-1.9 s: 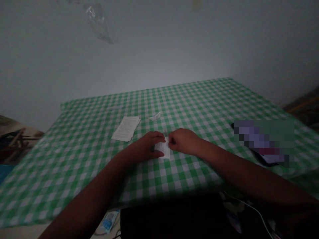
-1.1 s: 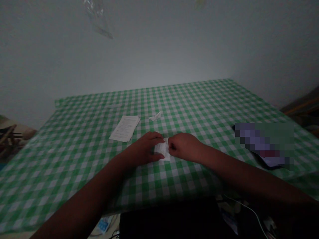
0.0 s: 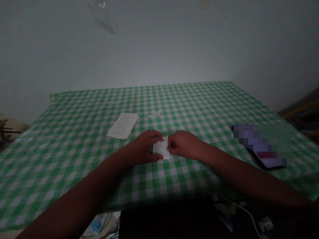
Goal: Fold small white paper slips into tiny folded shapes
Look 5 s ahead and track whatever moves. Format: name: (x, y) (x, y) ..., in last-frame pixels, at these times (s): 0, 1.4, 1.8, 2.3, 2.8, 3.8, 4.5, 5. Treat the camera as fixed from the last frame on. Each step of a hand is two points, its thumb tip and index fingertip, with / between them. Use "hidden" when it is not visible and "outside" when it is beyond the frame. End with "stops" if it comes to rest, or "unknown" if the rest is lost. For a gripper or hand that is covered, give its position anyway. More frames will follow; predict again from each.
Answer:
left hand: (161, 158)/(166, 142) (161, 159)/(165, 142) (161, 158)/(163, 139) (161, 156)/(162, 132) (159, 147)/(160, 135) (158, 143)/(160, 141) (156, 144)/(162, 142) (162, 150)/(165, 144)
right hand: (170, 148)/(171, 149) (169, 137)/(170, 138) (170, 138)/(168, 137) (168, 139)/(168, 139) (168, 142)/(168, 144) (165, 144)/(163, 140) (167, 139)/(164, 139) (173, 145)/(166, 143)

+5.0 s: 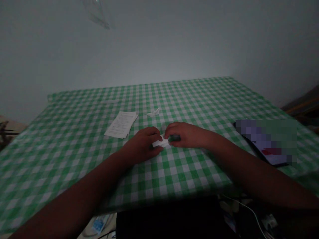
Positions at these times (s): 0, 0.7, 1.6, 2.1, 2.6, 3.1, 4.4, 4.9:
right hand: (172, 144)/(166, 142) (174, 143)/(167, 143) (172, 142)/(165, 142) (169, 140)/(164, 139) (170, 142)/(165, 139) (169, 143)/(165, 141) (169, 143)/(165, 138) (169, 147)/(168, 150)

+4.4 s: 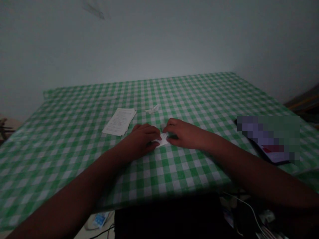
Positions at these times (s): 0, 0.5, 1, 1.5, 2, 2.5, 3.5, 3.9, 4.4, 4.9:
right hand: (168, 140)/(164, 136) (168, 145)/(167, 148) (166, 141)/(166, 142) (167, 149)/(167, 149) (167, 147)/(167, 148) (166, 136)/(168, 136) (165, 139)/(168, 134) (164, 141)/(168, 136) (165, 137)/(170, 133) (167, 135)/(173, 131)

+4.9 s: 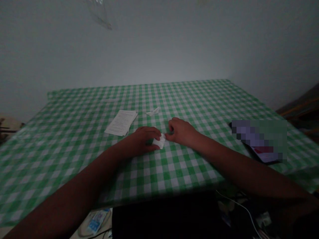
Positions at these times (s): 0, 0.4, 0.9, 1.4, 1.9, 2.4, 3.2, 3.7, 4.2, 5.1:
small white printed paper slip: (160, 141) (160, 142) (160, 141) (160, 141) (155, 136) (154, 138) (157, 136) (158, 135) (158, 132) (159, 132)
left hand: (159, 148)/(161, 142) (158, 146)/(161, 142) (157, 147)/(162, 141) (158, 146)/(160, 142) (150, 137)/(155, 129) (154, 144)/(158, 133) (149, 141)/(154, 143) (151, 145)/(158, 139) (152, 141)/(158, 138) (153, 141)/(159, 137)
right hand: (166, 136)/(172, 133) (165, 140)/(171, 135) (163, 148)/(169, 141) (167, 132)/(172, 130) (164, 141)/(164, 138) (166, 136)/(166, 139) (166, 141)/(158, 135) (163, 138)/(161, 131) (162, 139)/(164, 140) (165, 135)/(168, 138)

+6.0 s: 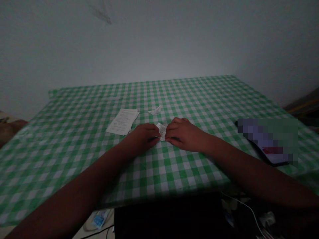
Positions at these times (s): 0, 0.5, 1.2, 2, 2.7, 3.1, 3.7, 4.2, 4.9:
left hand: (159, 140)/(162, 139) (160, 142)/(162, 144) (161, 140)/(161, 136) (156, 138)/(159, 134) stops
right hand: (167, 141)/(167, 141) (163, 134)/(164, 134) (162, 134)/(165, 132) (167, 142)/(158, 136) (166, 144)/(159, 136) (166, 144)/(159, 136) (166, 144)/(159, 137) (166, 144)/(158, 136) (173, 133)/(170, 131)

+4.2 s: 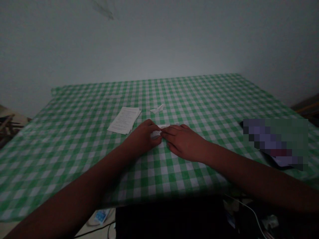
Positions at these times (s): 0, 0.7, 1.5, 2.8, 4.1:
small white printed paper slip: (159, 131) (161, 131) (164, 134) stops
left hand: (161, 137)/(163, 131) (162, 139)/(162, 132) (165, 143)/(164, 138) (162, 143)/(164, 133) (161, 143)/(166, 138)
right hand: (169, 144)/(161, 135) (176, 132)/(172, 130) (172, 131)/(174, 125) (169, 136)/(171, 128) (173, 130)/(174, 126)

